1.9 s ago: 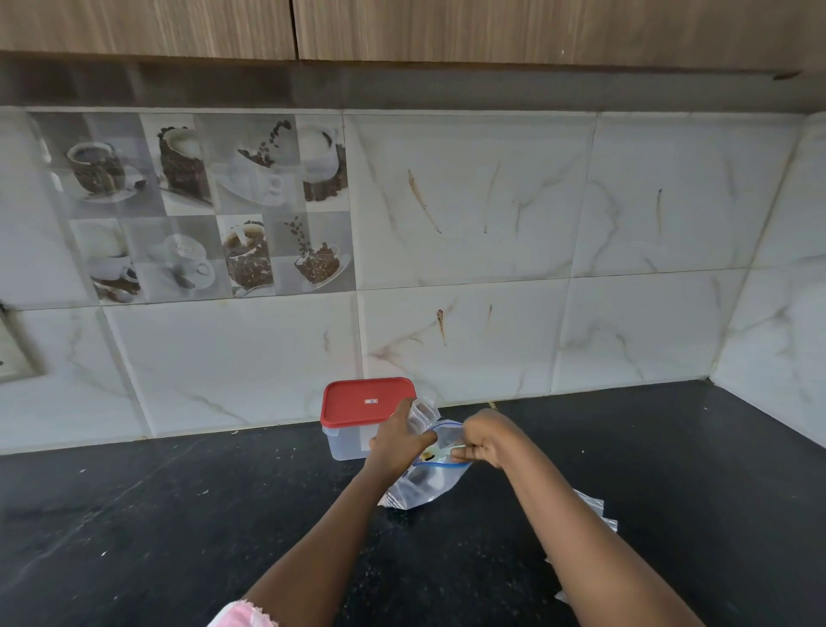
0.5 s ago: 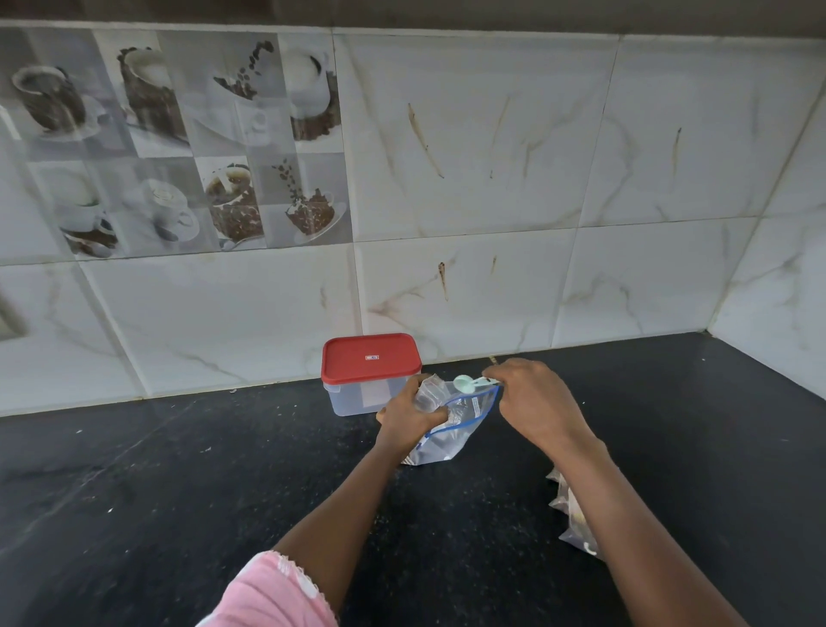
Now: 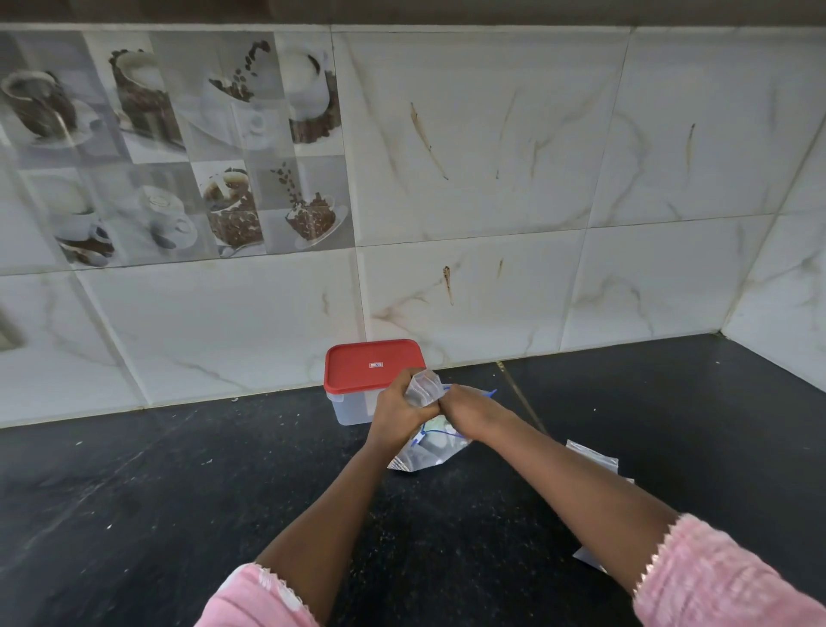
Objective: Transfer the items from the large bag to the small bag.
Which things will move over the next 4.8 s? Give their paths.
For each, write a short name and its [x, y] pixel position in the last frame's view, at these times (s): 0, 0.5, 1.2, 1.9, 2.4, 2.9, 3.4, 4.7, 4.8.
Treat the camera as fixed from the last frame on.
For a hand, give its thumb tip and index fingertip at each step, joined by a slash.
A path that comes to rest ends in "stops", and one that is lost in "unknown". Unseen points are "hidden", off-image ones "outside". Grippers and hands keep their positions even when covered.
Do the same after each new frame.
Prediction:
large clear zip bag with blue seal: [434, 442] [420, 436] [416, 435] [405, 443] [411, 444] [432, 448] [448, 445] [447, 439] [446, 436]
small clear zip bag: [425, 388] [415, 379] [412, 376] [405, 380] [415, 381] [439, 386] [442, 393] [433, 392] [432, 391]
mint green measuring spoon: [443, 425] hidden hidden hidden hidden hidden [475, 422] [454, 377] [483, 374]
left hand: [443, 403]/[430, 378] [427, 394]/[420, 366] [423, 391]/[417, 361] [416, 398]/[413, 366] [424, 398]/[420, 365] [453, 404]/[442, 372] [459, 410]/[445, 379] [458, 405]/[436, 376] [456, 403]/[434, 376]
right hand: [457, 411]/[443, 419] [427, 413]/[425, 411] [423, 412]/[412, 416] unknown

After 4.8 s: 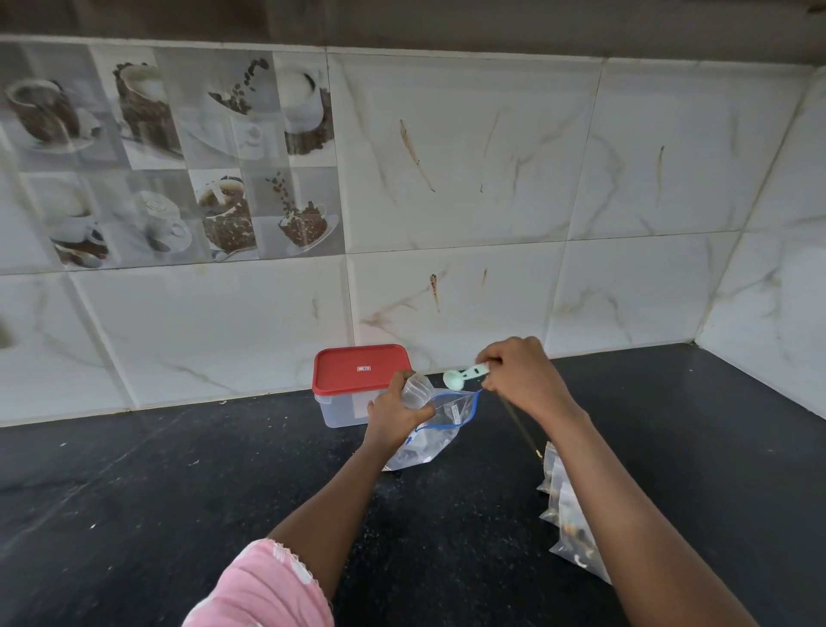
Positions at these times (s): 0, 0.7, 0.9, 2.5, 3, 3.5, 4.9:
large clear zip bag with blue seal: [430, 436] [406, 434] [404, 434] [390, 448] [401, 438] stops
small clear zip bag: [417, 392] [406, 378] [403, 379] [403, 392] [410, 378] [404, 383] [408, 386]
mint green measuring spoon: [465, 375] [414, 423] [403, 433] hidden hidden [446, 410] [415, 386]
left hand: [439, 404]/[419, 377] [419, 397]/[410, 369] [413, 397]/[408, 369] [409, 409]/[407, 381] [423, 394]/[410, 364] [421, 398]/[404, 371] [428, 393]/[410, 373]
right hand: [498, 366]/[474, 361] [420, 415]/[414, 418] [417, 416]/[411, 421] unknown

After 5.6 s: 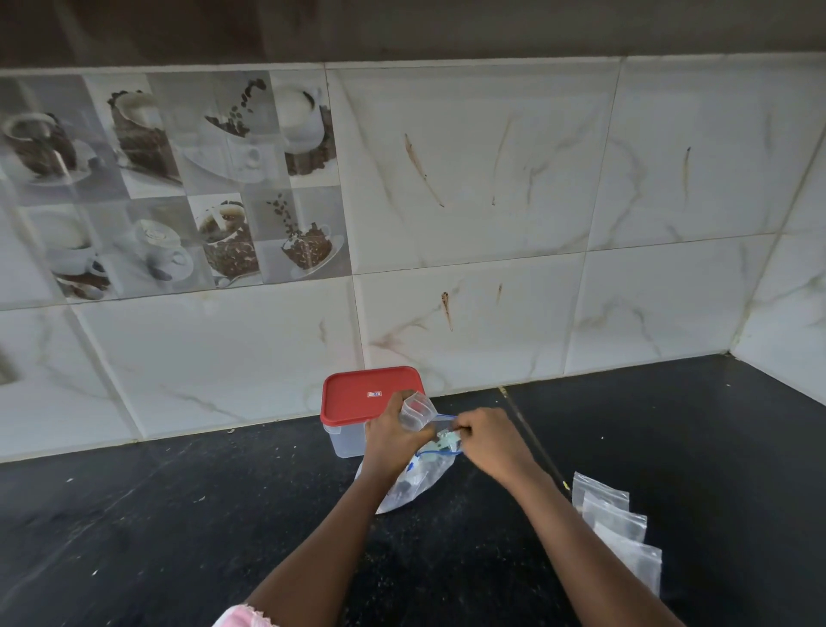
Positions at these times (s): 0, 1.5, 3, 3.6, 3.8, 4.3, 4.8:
small clear zip bag: [417, 412] [504, 479] [568, 534] [625, 573] [642, 614] outside outside
mint green measuring spoon: [447, 441] hidden [424, 491] stops
left hand: [443, 423]/[420, 400] [475, 418]/[480, 424] [529, 456]/[536, 458] [587, 503]/[585, 500] [593, 525]/[599, 529] [621, 552]/[623, 568] [623, 562]/[622, 565]
right hand: [467, 427]/[450, 426] [516, 428]/[517, 428] [551, 472]/[556, 468] [632, 524]/[636, 519] [655, 563]/[659, 556] [660, 587]/[658, 579] [650, 584]/[648, 588]

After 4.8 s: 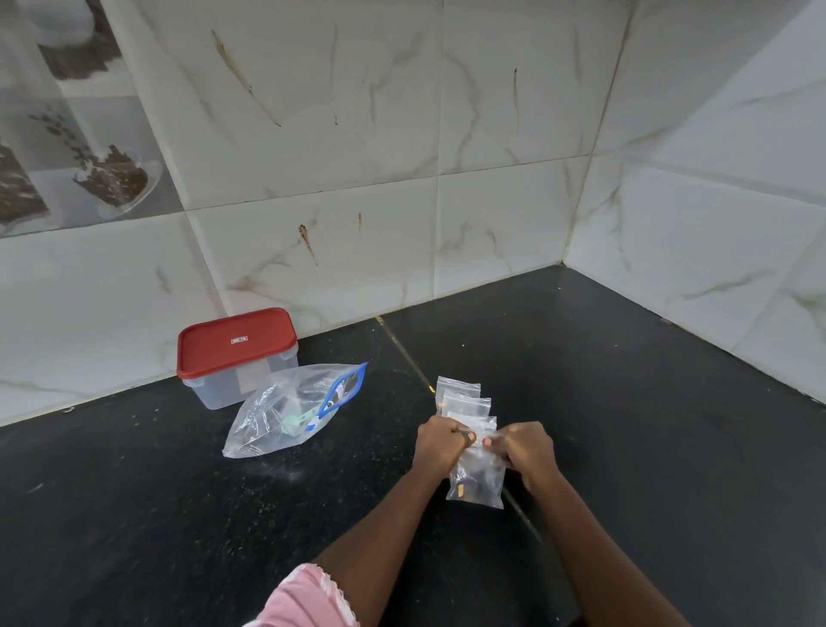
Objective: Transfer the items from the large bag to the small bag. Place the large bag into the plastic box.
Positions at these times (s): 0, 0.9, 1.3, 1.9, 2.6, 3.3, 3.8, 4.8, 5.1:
large clear zip bag with blue seal: [292, 408] [245, 421] [277, 412] [283, 408] [294, 407] [271, 415] [287, 397] [256, 369] [269, 368]
small clear zip bag: [478, 473] [409, 514] stops
mint green measuring spoon: [301, 419] hidden hidden [299, 384] [381, 407] [378, 414] [375, 421] stops
left hand: [468, 434]/[469, 437] [303, 378]/[295, 385] [287, 373]/[285, 384] [283, 364]/[284, 372] [264, 387]/[268, 391] [258, 427]/[218, 397] [239, 436]/[243, 441] [233, 390]/[276, 385] [226, 412]/[262, 410]
right hand: [489, 445]/[488, 448] [321, 390]/[313, 400] [306, 396]/[311, 403] [340, 383]/[328, 386] [391, 419]/[387, 413] [275, 366]/[269, 368] [269, 302]/[277, 311] [252, 319]/[264, 316] [284, 303]/[294, 295]

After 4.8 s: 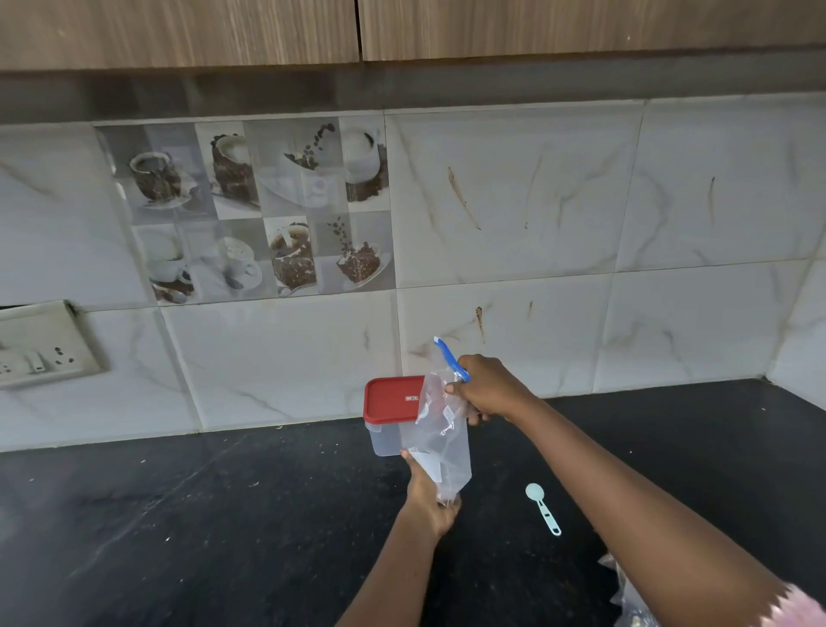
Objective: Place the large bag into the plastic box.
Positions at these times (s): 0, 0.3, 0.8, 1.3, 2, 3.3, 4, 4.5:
large clear zip bag with blue seal: [441, 429] [452, 431] [467, 422] [481, 425] [442, 437] [479, 479] [454, 482] [434, 473]
left hand: [413, 443]/[444, 447] [406, 461]/[429, 468] [402, 446]/[417, 446] [418, 449]/[422, 441] [371, 466]/[386, 462] [423, 417]/[423, 411] [393, 419]/[397, 419] [418, 500]/[392, 478]
right hand: [449, 385]/[458, 384] [477, 376]/[484, 370] [477, 383]/[495, 373] [482, 337]/[484, 343] [500, 402]/[494, 383] [435, 418]/[434, 412] [476, 413]/[479, 421] [485, 535]/[499, 471]

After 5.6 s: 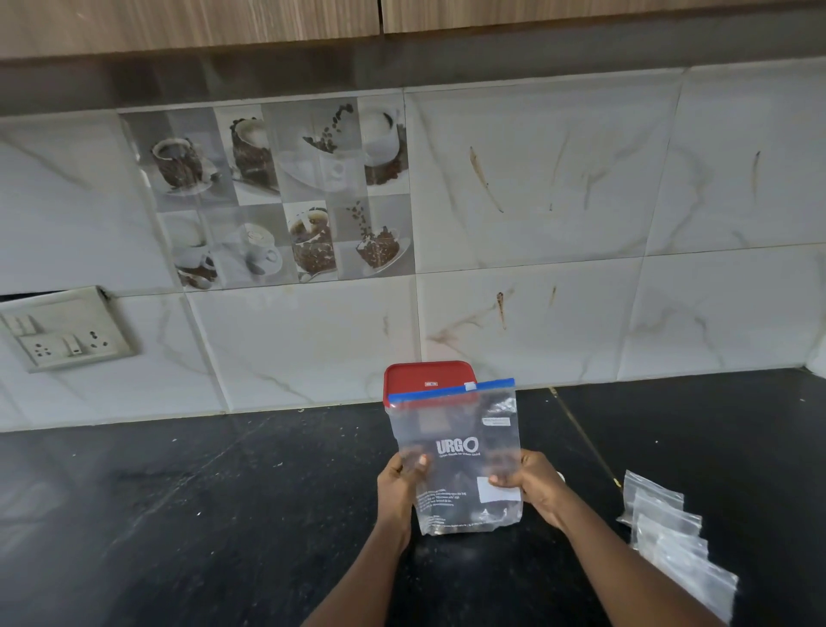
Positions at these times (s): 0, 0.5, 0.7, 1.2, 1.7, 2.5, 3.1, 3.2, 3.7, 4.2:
large clear zip bag with blue seal: [458, 459] [456, 460] [456, 452] [460, 458] [463, 456] [447, 454] [560, 410] [578, 402] [598, 422] [602, 411]
left hand: [424, 461]/[428, 458] [434, 452]/[432, 439] [427, 440]/[431, 436] [414, 409]/[422, 412] [418, 396]/[425, 396] [397, 430]/[393, 421] [510, 395]/[509, 386] [527, 384]/[527, 382] [553, 402]/[545, 399] [422, 376]/[418, 367]
right hand: [488, 484]/[484, 463] [480, 462]/[475, 437] [481, 447]/[478, 438] [488, 411]/[482, 410] [471, 391]/[473, 373] [496, 452]/[503, 433] [606, 395]/[600, 388] [622, 386]/[617, 385] [631, 409]/[630, 403] [520, 367]/[525, 374]

